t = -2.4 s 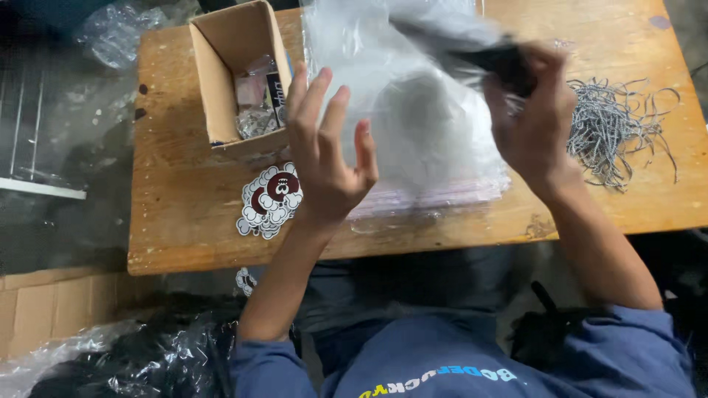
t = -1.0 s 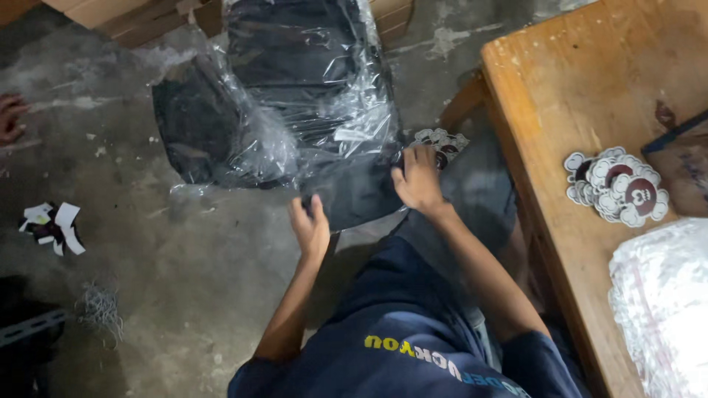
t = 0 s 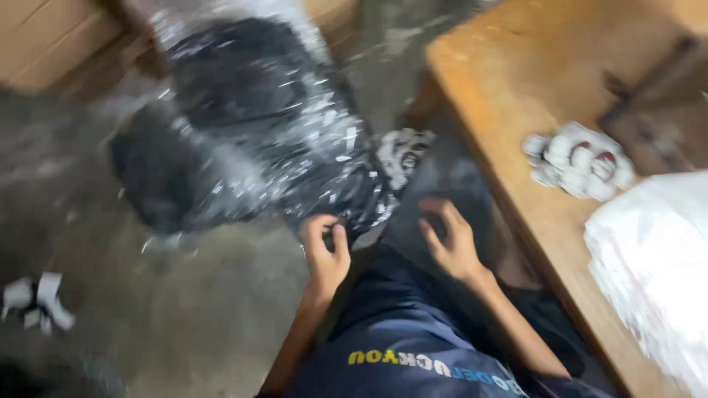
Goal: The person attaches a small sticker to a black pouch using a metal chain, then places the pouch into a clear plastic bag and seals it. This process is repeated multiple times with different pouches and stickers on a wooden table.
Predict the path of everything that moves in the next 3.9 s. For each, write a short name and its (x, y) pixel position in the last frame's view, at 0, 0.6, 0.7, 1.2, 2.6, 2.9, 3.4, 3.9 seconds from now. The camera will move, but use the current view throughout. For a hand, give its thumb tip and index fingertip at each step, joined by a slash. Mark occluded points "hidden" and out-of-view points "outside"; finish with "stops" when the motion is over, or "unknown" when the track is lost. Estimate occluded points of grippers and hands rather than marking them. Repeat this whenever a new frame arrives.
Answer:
left hand: (340, 225)/(335, 222) outside outside outside outside outside outside outside
right hand: (423, 222)/(423, 207) outside outside outside outside outside outside outside

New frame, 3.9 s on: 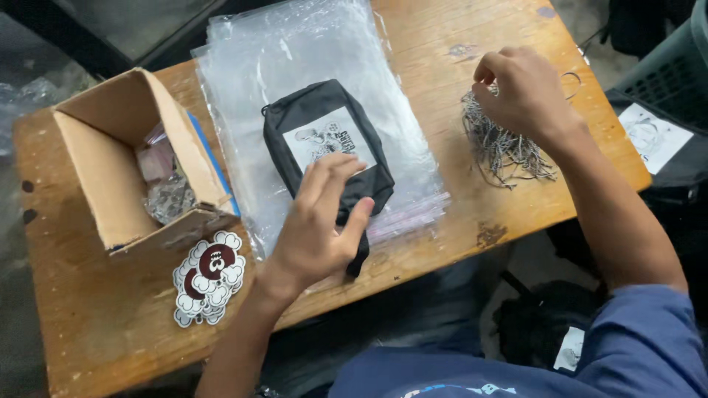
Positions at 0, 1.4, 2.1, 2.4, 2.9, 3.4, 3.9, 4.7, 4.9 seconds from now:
maroon skull-and-crossbones sticker tag: (217, 261) (217, 261) (215, 260) (199, 276) (293, 177) (303, 167) (301, 169) (300, 171) (294, 172)
thin black-and-white cord: (487, 88) hidden hidden hidden hidden (322, 145) (321, 160) (311, 152) (314, 156)
left hand: (367, 201)/(364, 166) (364, 266)/(375, 251) (334, 383)/(343, 376) (243, 358)/(251, 344) (302, 193)/(280, 152) (295, 162)/(300, 167) (305, 175)/(309, 169) (310, 175)/(316, 158) (309, 176)/(314, 165)
right hand: (478, 85)/(481, 82) outside/(663, 20) (234, 296)/(213, 271) (216, 279)/(215, 277) (308, 168)/(302, 155) (326, 143)/(315, 144) (327, 163)/(333, 169) (322, 169)/(309, 160) (324, 166)/(314, 162)

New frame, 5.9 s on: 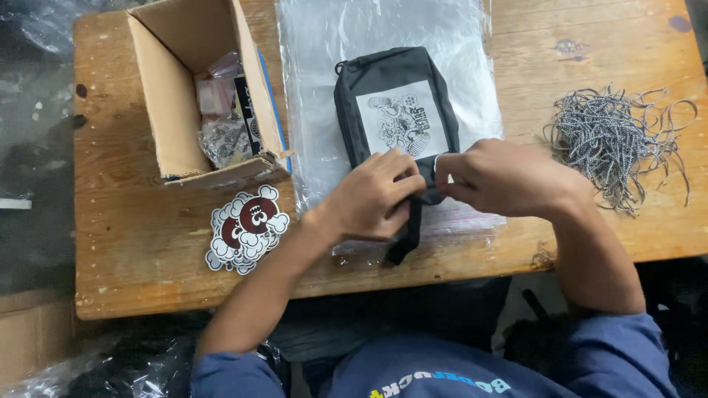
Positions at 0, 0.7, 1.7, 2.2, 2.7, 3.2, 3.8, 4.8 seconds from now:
maroon skull-and-crossbones sticker tag: (406, 171) (433, 198) stops
thin black-and-white cord: (434, 169) (407, 175) (413, 172) (410, 156) (410, 158) (403, 154) (407, 166) (409, 165)
left hand: (404, 201)/(415, 190) (406, 181)/(387, 192) (405, 166)/(389, 181) (407, 163)/(411, 150) (405, 158)/(407, 152) (407, 159)/(407, 158) (404, 166)/(404, 159) (394, 158)/(400, 170)
right hand: (450, 186)/(456, 191) (429, 185)/(438, 187) (416, 168)/(424, 187) (411, 154)/(404, 151) (413, 153)/(416, 142) (405, 152)/(400, 147) (417, 170)/(414, 169) (416, 168)/(420, 167)

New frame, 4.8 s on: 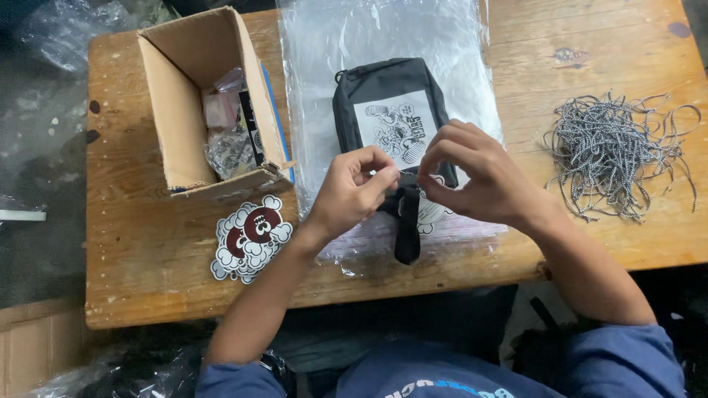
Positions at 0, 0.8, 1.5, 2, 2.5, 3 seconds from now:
left hand: (394, 167)/(400, 179) (408, 175)/(413, 174) (401, 172)/(403, 180) (408, 175)/(407, 177) (397, 173)/(402, 180) (400, 170)/(404, 171)
right hand: (415, 176)/(420, 175) (412, 169)/(411, 175) (406, 177)/(408, 184) (416, 171)/(412, 174) (411, 175)/(404, 173) (425, 160)/(420, 161)

